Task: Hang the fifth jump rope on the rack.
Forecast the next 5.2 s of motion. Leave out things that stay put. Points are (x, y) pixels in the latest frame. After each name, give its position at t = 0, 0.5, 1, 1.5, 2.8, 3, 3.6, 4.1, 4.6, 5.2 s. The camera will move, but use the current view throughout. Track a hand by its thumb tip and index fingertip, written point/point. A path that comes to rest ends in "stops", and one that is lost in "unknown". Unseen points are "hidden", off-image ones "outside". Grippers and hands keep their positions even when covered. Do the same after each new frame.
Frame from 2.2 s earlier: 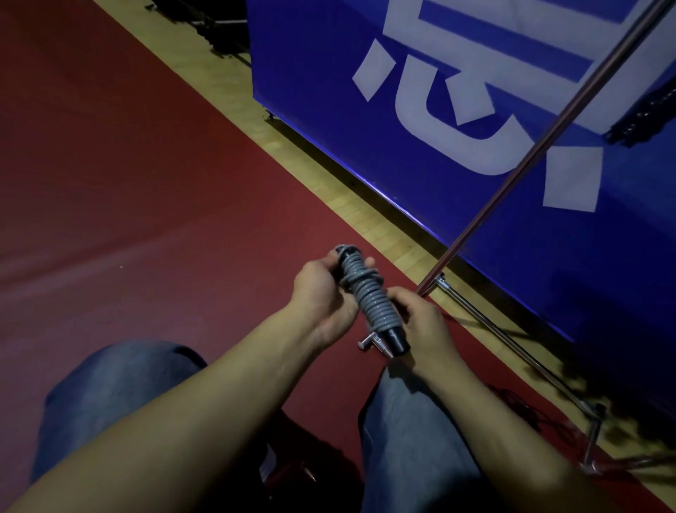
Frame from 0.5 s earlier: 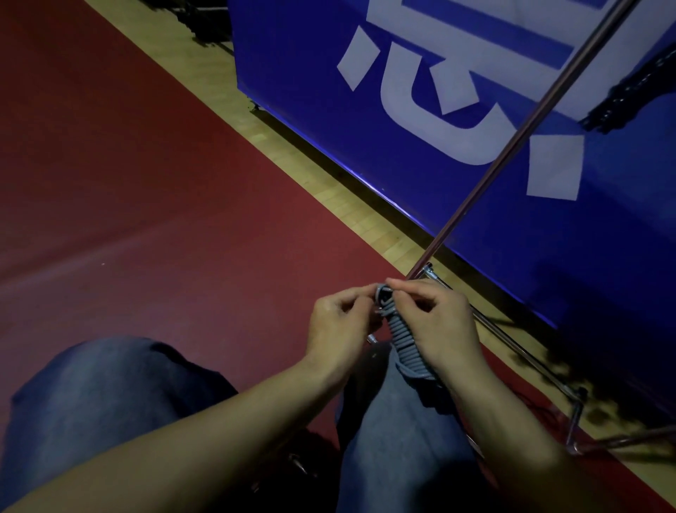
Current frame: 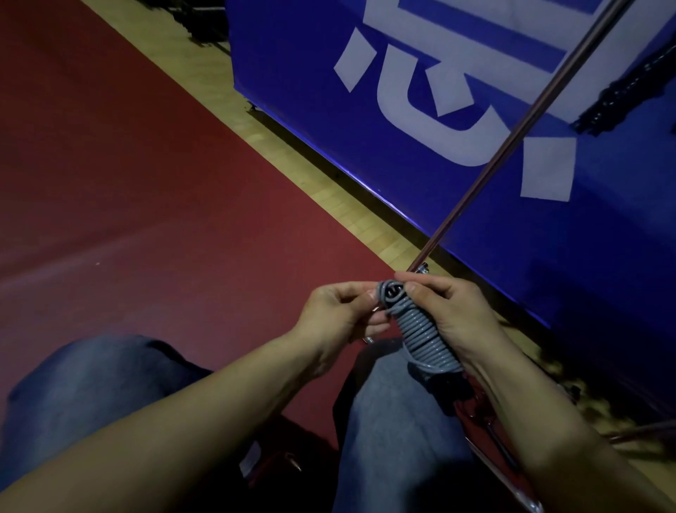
gray jump rope with black handles: (423, 336) (417, 348) (403, 315) (402, 315) (377, 300) (378, 300) (379, 312) (384, 298) (390, 280) (488, 304)
left hand: (377, 295)/(389, 292) (392, 308)/(393, 300) (389, 303)/(393, 294) (381, 301)/(383, 295) (367, 291)/(365, 296) (370, 290)/(378, 297) (376, 292)/(374, 309) (318, 235)/(335, 224) (425, 198)/(439, 225) (588, 214)/(576, 237)
right hand: (404, 286)/(397, 276) (395, 300)/(386, 288) (382, 297)/(396, 294) (387, 299)/(374, 290) (382, 299)/(375, 289) (381, 293)/(370, 272) (383, 313)/(375, 300) (364, 263)/(355, 265) (418, 186)/(406, 205) (597, 129)/(553, 156)

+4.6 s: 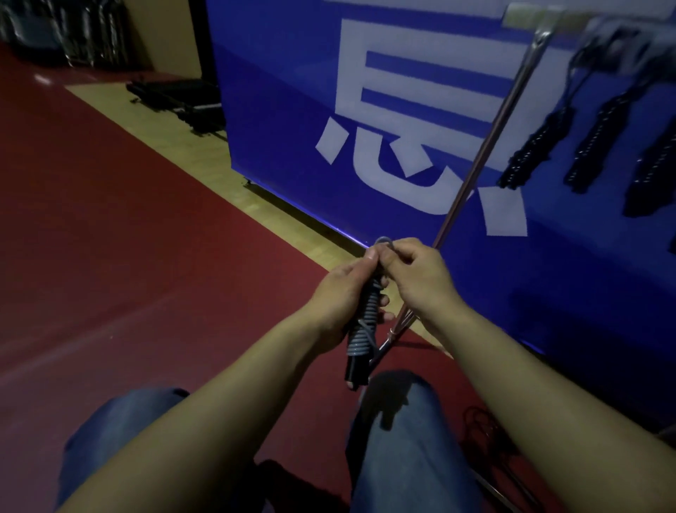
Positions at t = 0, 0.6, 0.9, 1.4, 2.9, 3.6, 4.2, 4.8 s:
gray jump rope with black handles: (365, 315) (425, 320) (447, 324) (458, 265) outside outside outside outside
left hand: (381, 251)/(394, 269) (477, 254)/(477, 268) (486, 236)/(487, 262) (416, 187)/(449, 194) outside outside outside (503, 375)/(515, 375)
right hand: (375, 243)/(370, 257) (470, 201)/(451, 218) (481, 205)/(462, 201) (527, 274)/(503, 267) outside outside outside (557, 421)/(552, 410)

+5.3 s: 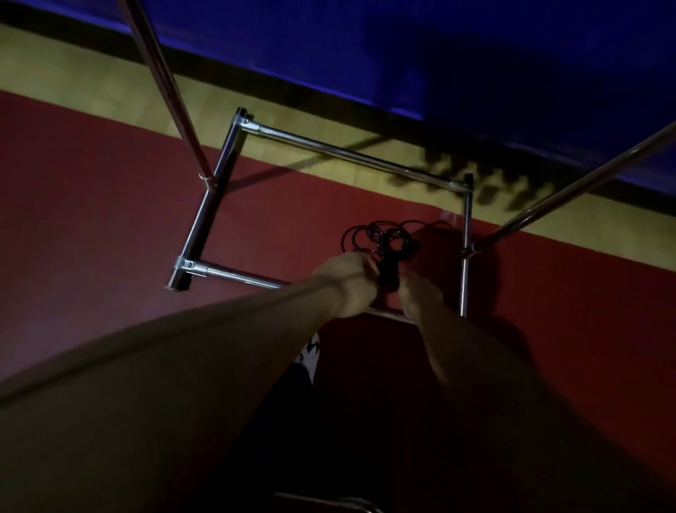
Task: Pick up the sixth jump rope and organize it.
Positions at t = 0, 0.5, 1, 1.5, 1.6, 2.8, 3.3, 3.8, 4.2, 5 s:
black jump rope: (387, 252) (366, 251) (377, 268) (262, 20) hidden hidden hidden hidden outside outside
left hand: (373, 279)/(379, 284) (343, 271)/(345, 281) (322, 241)/(326, 247) unknown
right hand: (406, 288)/(403, 274) (378, 273)/(376, 273) (383, 240)/(392, 237) unknown

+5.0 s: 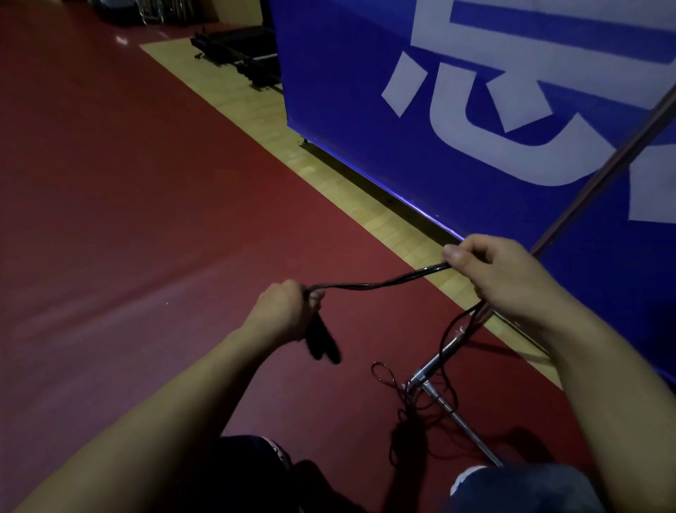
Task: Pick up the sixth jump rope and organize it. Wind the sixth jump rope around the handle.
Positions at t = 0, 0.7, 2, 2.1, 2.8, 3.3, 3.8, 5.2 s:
black jump rope: (319, 326) (352, 261) (387, 325) (383, 335) (342, 248) (299, 214) (292, 208) outside
left hand: (317, 289)/(308, 308) (305, 242)/(327, 255) (353, 274)/(367, 307) (352, 283)/(360, 316) (313, 207)/(321, 239) (261, 219)/(284, 226) (253, 214)/(272, 219) outside
right hand: (443, 244)/(447, 266) (389, 277)/(378, 271) (405, 273)/(407, 293) (391, 298)/(405, 310) outside (357, 344)/(357, 352) (355, 326)/(337, 326) (370, 205)/(355, 191)

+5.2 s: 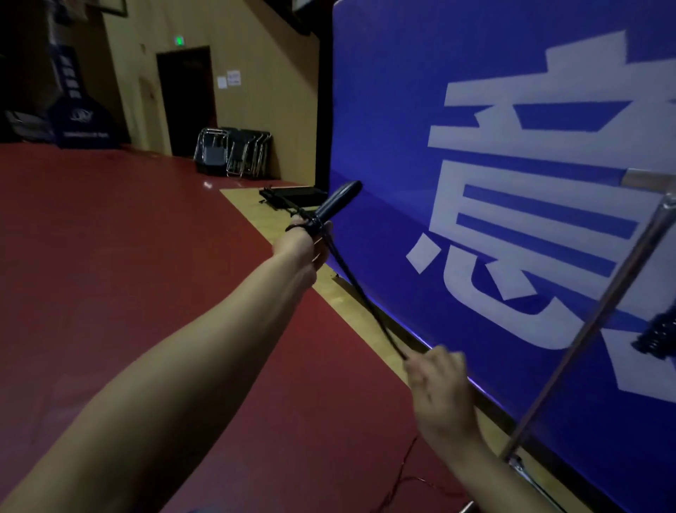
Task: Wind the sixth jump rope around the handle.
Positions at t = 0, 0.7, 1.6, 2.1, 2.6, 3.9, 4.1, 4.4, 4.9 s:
black jump rope: (330, 209) (369, 462) (397, 404) (371, 494) (376, 405) (360, 396) (368, 407) (379, 414) (376, 413)
left hand: (302, 220)/(320, 220) (354, 413)/(350, 444) (371, 377)/(384, 397) (352, 478)/(345, 475) (344, 395)/(356, 409) (329, 401)/(333, 403) (335, 407)/(340, 410) (347, 405)/(353, 414) (348, 379)/(354, 415)
right hand: (411, 358)/(400, 346) (453, 391)/(434, 386) (427, 425)/(417, 417) (412, 451)/(403, 451) (384, 457)/(376, 472) (377, 424)/(367, 418) (377, 432)/(371, 434) (379, 405)/(374, 421) (372, 410)/(365, 411)

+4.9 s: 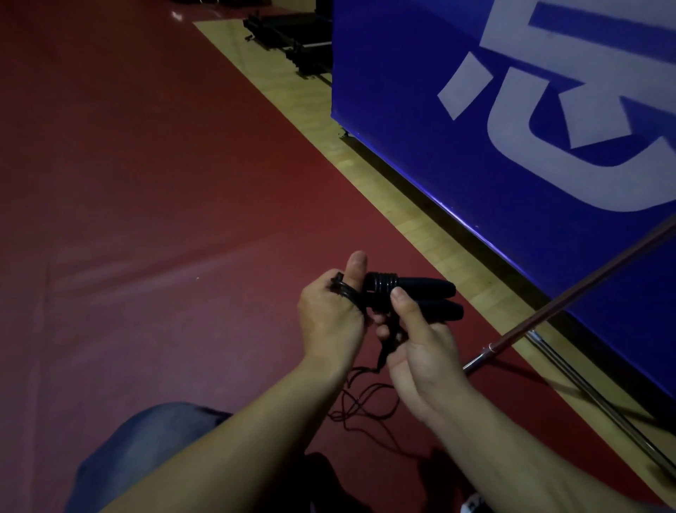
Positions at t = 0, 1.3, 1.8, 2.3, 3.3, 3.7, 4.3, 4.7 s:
black jump rope: (396, 296) (396, 293) (413, 295) (408, 286) (394, 388) (368, 293) (345, 245) (370, 258)
left hand: (355, 251)/(364, 297) (354, 245)/(359, 280) (375, 256)/(376, 287) (360, 259)/(395, 281) (396, 319)/(398, 353) (334, 258)/(346, 276) (304, 234)/(317, 247) (329, 244)/(344, 256)
right hand: (390, 293)/(379, 293) (387, 295)/(366, 305) (421, 276)/(391, 295) (406, 273)/(388, 306) (431, 297)/(446, 295) (379, 349)/(377, 342) (382, 320)/(371, 329) (388, 319)/(375, 321)

